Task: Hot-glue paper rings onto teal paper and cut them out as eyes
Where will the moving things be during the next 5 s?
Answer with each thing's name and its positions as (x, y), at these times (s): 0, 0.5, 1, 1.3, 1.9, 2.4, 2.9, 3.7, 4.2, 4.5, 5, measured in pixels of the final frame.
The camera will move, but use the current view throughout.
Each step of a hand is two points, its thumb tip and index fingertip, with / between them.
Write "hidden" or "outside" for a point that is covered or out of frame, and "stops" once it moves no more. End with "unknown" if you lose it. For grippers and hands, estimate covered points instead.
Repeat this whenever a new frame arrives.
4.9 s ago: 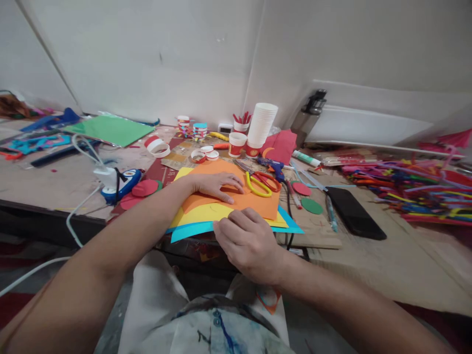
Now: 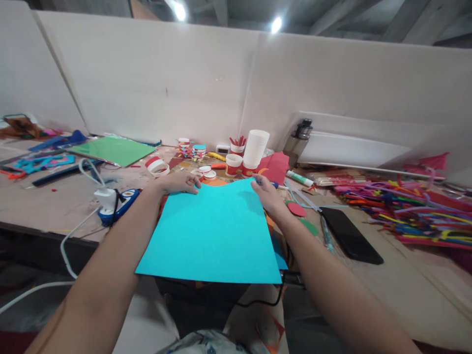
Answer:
teal paper sheet: (212, 231) (202, 207) (219, 231) stops
small red and white paper ring: hidden hidden hidden hidden (195, 173) (195, 169) (206, 191) stops
red-handled scissors: hidden (254, 197) (259, 197) (263, 198) (274, 205) stops
left hand: (198, 193)/(199, 190) (187, 166)/(185, 161) (205, 196)/(205, 192) (207, 191)/(204, 187) (202, 178)/(198, 170) (204, 175)/(198, 160) (207, 199)/(211, 178) (206, 196)/(209, 185) (208, 197)/(210, 185) (209, 190)/(209, 184) (209, 197)/(208, 187)
right hand: (252, 181)/(250, 174) (250, 199)/(250, 195) (253, 197)/(252, 193) (260, 200)/(258, 199) (206, 221)/(209, 201) unknown

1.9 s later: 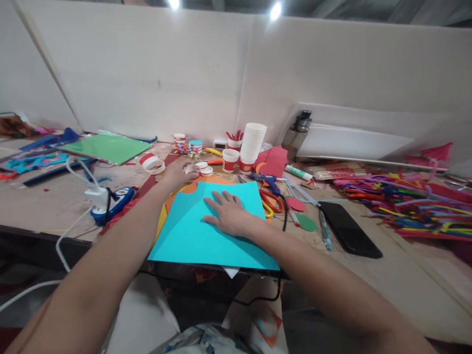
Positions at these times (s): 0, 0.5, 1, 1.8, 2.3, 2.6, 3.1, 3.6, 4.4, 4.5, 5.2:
small red and white paper ring: (191, 170) (191, 165) (202, 188) stops
left hand: (199, 174)/(194, 166) (200, 171)/(194, 157) (203, 196)/(208, 175) (203, 193)/(206, 182) (204, 194)/(206, 182) (206, 187)/(206, 180) (205, 194)/(205, 183) stops

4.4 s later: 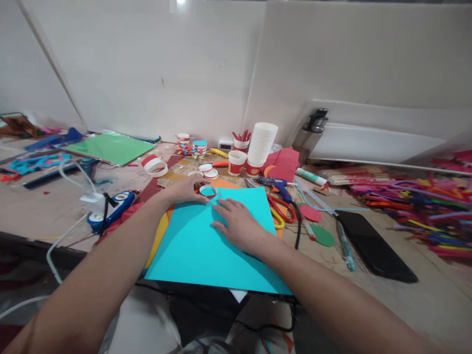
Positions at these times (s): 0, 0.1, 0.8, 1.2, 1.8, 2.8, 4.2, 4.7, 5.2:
blue hot glue gun: (278, 185) (278, 185) (278, 185) (278, 185) (278, 185) (261, 180) hidden (302, 166) (257, 173)
right hand: (212, 223)/(212, 208) (212, 224)/(212, 208) (212, 224)/(212, 208) (212, 222)/(214, 202) (209, 219)/(212, 196) (253, 180)/(254, 178) unknown

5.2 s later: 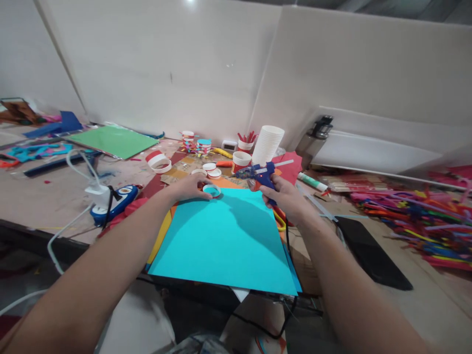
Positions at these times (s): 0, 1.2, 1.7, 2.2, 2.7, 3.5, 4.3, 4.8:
blue hot glue gun: (261, 175) (226, 181) stops
right hand: (259, 188)/(259, 185) (229, 190)/(229, 184) (227, 192)/(224, 185) (227, 191)/(226, 185) (225, 191)/(223, 181) (230, 190)/(229, 180) stops

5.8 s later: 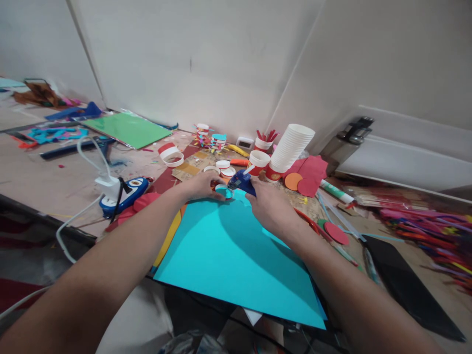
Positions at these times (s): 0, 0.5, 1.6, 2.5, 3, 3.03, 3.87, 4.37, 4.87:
blue hot glue gun: (242, 182) (238, 183) (243, 181) (251, 184) (249, 185) (249, 185) (250, 186) (272, 180) (283, 185)
left hand: (227, 200)/(229, 191) (227, 200)/(230, 189) (227, 201)/(225, 188) (227, 200)/(228, 188) (226, 200)/(228, 185) (227, 200)/(228, 184) (225, 194)/(227, 183) (215, 186)/(222, 186) (215, 187)/(215, 189)
right hand: (247, 193)/(246, 183) (243, 193)/(242, 185) (246, 191)/(244, 184) (252, 196)/(252, 185) (251, 197)/(249, 186) (251, 197)/(249, 185) (252, 197)/(250, 186) (268, 191)/(266, 187) (280, 200)/(276, 193)

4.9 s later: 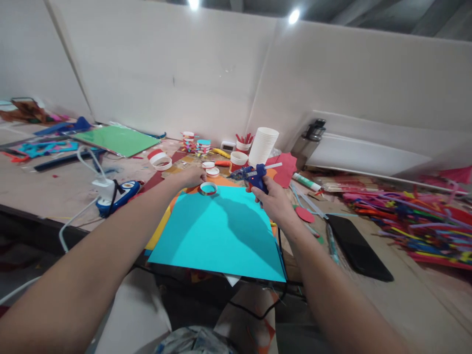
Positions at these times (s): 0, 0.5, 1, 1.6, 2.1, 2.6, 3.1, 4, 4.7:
teal paper sheet: (218, 231) (221, 237) (222, 241) (220, 240) (209, 229) (217, 210) (231, 221) (229, 221) (228, 226)
small red and white paper ring: (208, 189) (208, 189) (208, 189) (208, 189) (188, 184) (180, 188) (191, 206) stops
blue hot glue gun: (254, 176) (254, 176) (255, 175) (256, 176) (264, 171) (273, 167) (261, 171) (267, 169) (266, 169)
left hand: (201, 185)/(202, 188) (204, 185)/(204, 185) (205, 187)/(201, 187) (206, 186)/(201, 187) (190, 183)/(179, 181) (181, 186)/(170, 189) (195, 185)/(185, 187) (210, 183)/(206, 180) (192, 186)/(188, 185)
right hand: (252, 188)/(250, 184) (253, 187)/(253, 185) (255, 186)/(254, 184) (255, 186)/(255, 184) (263, 182)/(262, 179) (269, 178)/(268, 175) (257, 184)/(258, 182) (263, 180)/(265, 180) (262, 181)/(263, 179)

